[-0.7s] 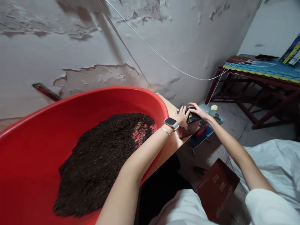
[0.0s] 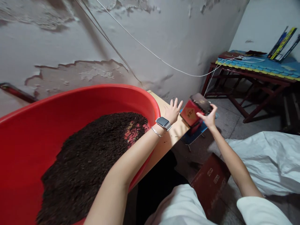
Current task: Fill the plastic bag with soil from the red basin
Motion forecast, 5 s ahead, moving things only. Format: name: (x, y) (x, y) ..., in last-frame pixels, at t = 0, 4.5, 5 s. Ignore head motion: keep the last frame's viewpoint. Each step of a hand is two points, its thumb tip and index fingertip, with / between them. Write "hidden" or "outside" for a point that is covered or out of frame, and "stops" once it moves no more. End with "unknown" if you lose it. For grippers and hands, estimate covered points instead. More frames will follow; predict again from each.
red rectangular tin: (194, 112) (183, 135) (182, 134)
rectangular tin lid: (202, 103) hidden (173, 114)
left hand: (176, 116)/(183, 101) (187, 149)/(169, 129) unknown
right hand: (197, 113)/(210, 104) (188, 123)/(188, 127) (180, 112)/(180, 114)

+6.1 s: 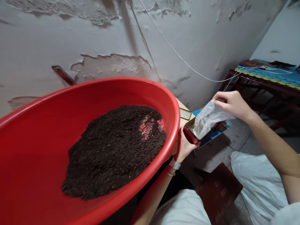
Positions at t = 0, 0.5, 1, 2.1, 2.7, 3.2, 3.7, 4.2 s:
red rectangular tin: (195, 133) (193, 129) (193, 126) (187, 125) (187, 125) (187, 125) (197, 123) (196, 119)
clear plastic bag: (209, 118) (207, 113) (197, 120) (199, 112) (203, 116) (201, 111) (197, 116) (195, 115)
right hand: (213, 101)/(212, 104) (212, 95)/(210, 96) (199, 114)/(202, 110) (206, 124)/(202, 128) (207, 116)/(207, 112) (205, 116)/(200, 108) (205, 123)/(196, 109) (199, 121)/(192, 109)

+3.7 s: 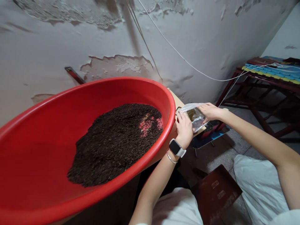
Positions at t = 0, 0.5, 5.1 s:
red rectangular tin: (192, 122) (191, 118) (134, 110)
clear plastic bag: (194, 115) (191, 114) (131, 104)
left hand: (193, 128)/(187, 112) (191, 129)/(186, 111) (134, 117)/(116, 101)
right hand: (202, 123)/(194, 109) (195, 120)/(190, 108) (142, 98)/(140, 100)

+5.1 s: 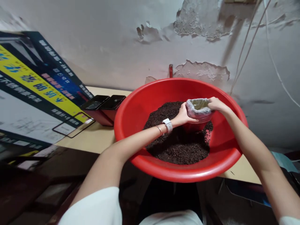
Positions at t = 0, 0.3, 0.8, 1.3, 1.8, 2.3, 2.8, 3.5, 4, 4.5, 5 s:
red rectangular tin: (199, 115) (202, 119) (201, 123) (203, 122) (196, 122) (195, 122) (197, 120) stops
clear plastic bag: (199, 108) (205, 113) (204, 118) (204, 116) (194, 118) (194, 118) (196, 117) stops
left hand: (198, 122)/(191, 101) (167, 116)/(166, 111) (174, 128)/(168, 120) unknown
right hand: (209, 107)/(206, 108) (214, 106)/(209, 105) (210, 108)/(205, 106) (210, 108)/(209, 108) (198, 109)/(200, 110) (198, 109)/(199, 109) (201, 107)/(202, 109) (202, 107)/(202, 108) (200, 106)/(201, 107) (199, 107)/(199, 107) (201, 107)/(202, 107)

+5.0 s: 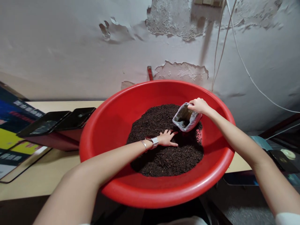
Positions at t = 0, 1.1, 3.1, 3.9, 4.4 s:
red rectangular tin: (187, 121) (187, 122) (189, 119) (188, 122) (186, 128)
clear plastic bag: (186, 117) (186, 119) (188, 116) (186, 119) (185, 125)
right hand: (189, 106)/(190, 107) (186, 108)/(186, 107) (191, 105)/(192, 107) (187, 108)/(188, 109) (188, 111)/(186, 113)

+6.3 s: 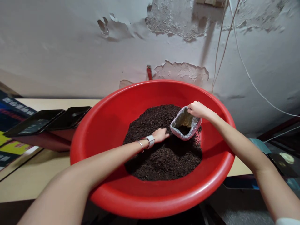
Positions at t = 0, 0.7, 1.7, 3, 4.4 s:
left hand: (169, 134)/(166, 132) (186, 126)/(187, 120) (174, 147)/(169, 135) (173, 138)/(172, 134) (173, 148)/(172, 138)

